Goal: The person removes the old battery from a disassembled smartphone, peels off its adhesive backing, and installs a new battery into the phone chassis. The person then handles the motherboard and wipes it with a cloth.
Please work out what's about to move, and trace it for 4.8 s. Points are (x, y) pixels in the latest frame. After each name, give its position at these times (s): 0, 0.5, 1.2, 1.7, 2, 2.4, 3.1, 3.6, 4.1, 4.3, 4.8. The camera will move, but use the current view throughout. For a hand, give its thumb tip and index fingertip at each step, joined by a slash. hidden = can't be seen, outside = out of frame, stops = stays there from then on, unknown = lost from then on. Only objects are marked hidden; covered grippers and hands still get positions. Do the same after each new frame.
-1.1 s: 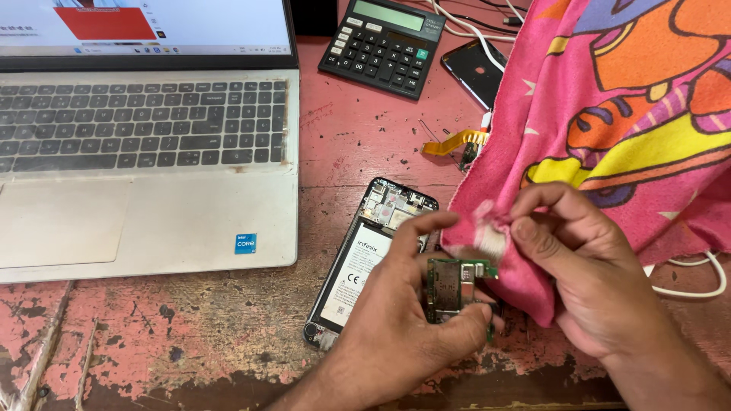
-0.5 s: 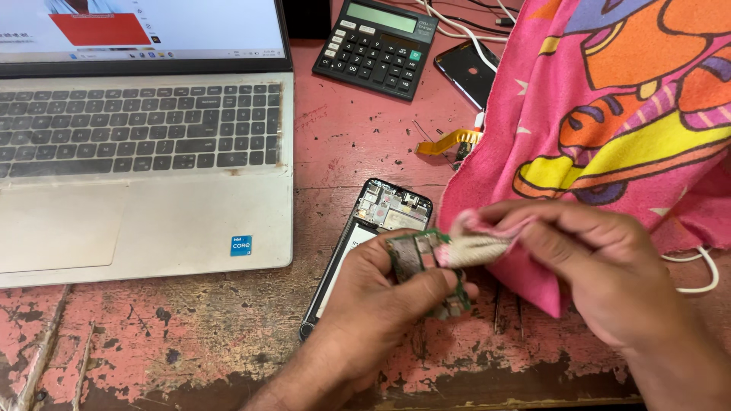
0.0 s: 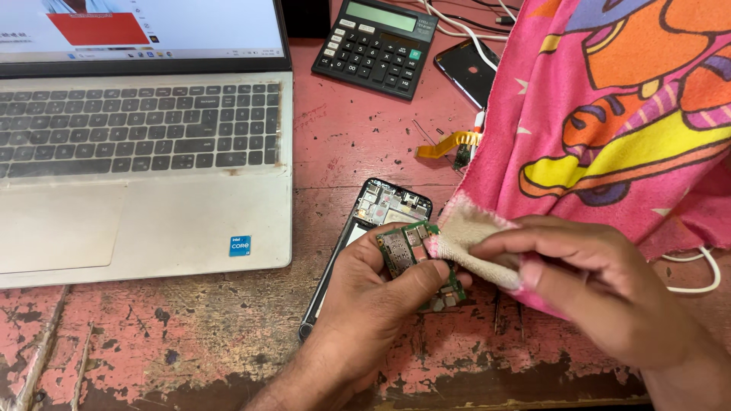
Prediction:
green phone motherboard: (420, 263) (442, 280) (433, 259) (443, 282) (449, 287) (452, 292) (435, 280) (454, 291) (471, 302) (435, 274) (443, 269)
pink cartoon-print cloth: (611, 137) (604, 137) (617, 138) (614, 138) (623, 138) (626, 142) (630, 145) (629, 147) (626, 154) (622, 150) (619, 153)
left hand: (442, 265)/(449, 250) (470, 301)/(469, 266) (458, 270)/(452, 237) (464, 284)/(443, 237) (459, 289)/(423, 220) (461, 300)/(431, 219) (449, 288)/(418, 208) (466, 295)/(432, 216) (476, 304)/(448, 222) (445, 283)/(408, 202) (451, 287)/(426, 200)
right hand: (510, 280)/(490, 251) (567, 251)/(553, 248) (498, 278)/(497, 258) (486, 279)/(491, 261) (488, 289)/(494, 276) (495, 301)/(498, 284) (500, 290)/(482, 267) (475, 280)/(474, 268) (473, 280)/(470, 269) (490, 294)/(480, 276) (490, 273)/(487, 262)

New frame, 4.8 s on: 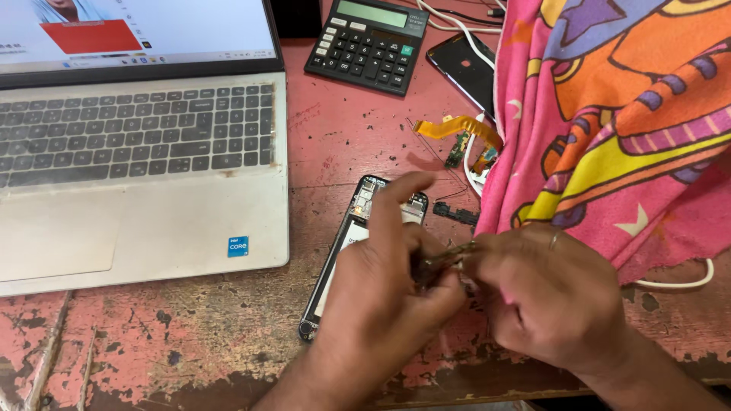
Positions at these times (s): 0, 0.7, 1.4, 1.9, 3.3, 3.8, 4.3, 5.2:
green phone motherboard: (441, 263) (403, 239) (412, 249) (418, 260) (409, 253) (404, 249) (404, 251) (407, 255)
left hand: (449, 280)/(421, 195) (426, 254)/(377, 189) (437, 262)/(387, 191) (440, 268)/(393, 208) (430, 267)/(389, 204) (429, 264)/(385, 206) (431, 265)/(387, 202) (433, 270)/(390, 210)
right hand: (489, 266)/(486, 254) (474, 264)/(472, 249) (478, 267)/(466, 253) (459, 263)/(449, 251) (455, 260)/(447, 251) (459, 258)/(449, 249) (454, 256)/(445, 249) (455, 260)/(448, 254)

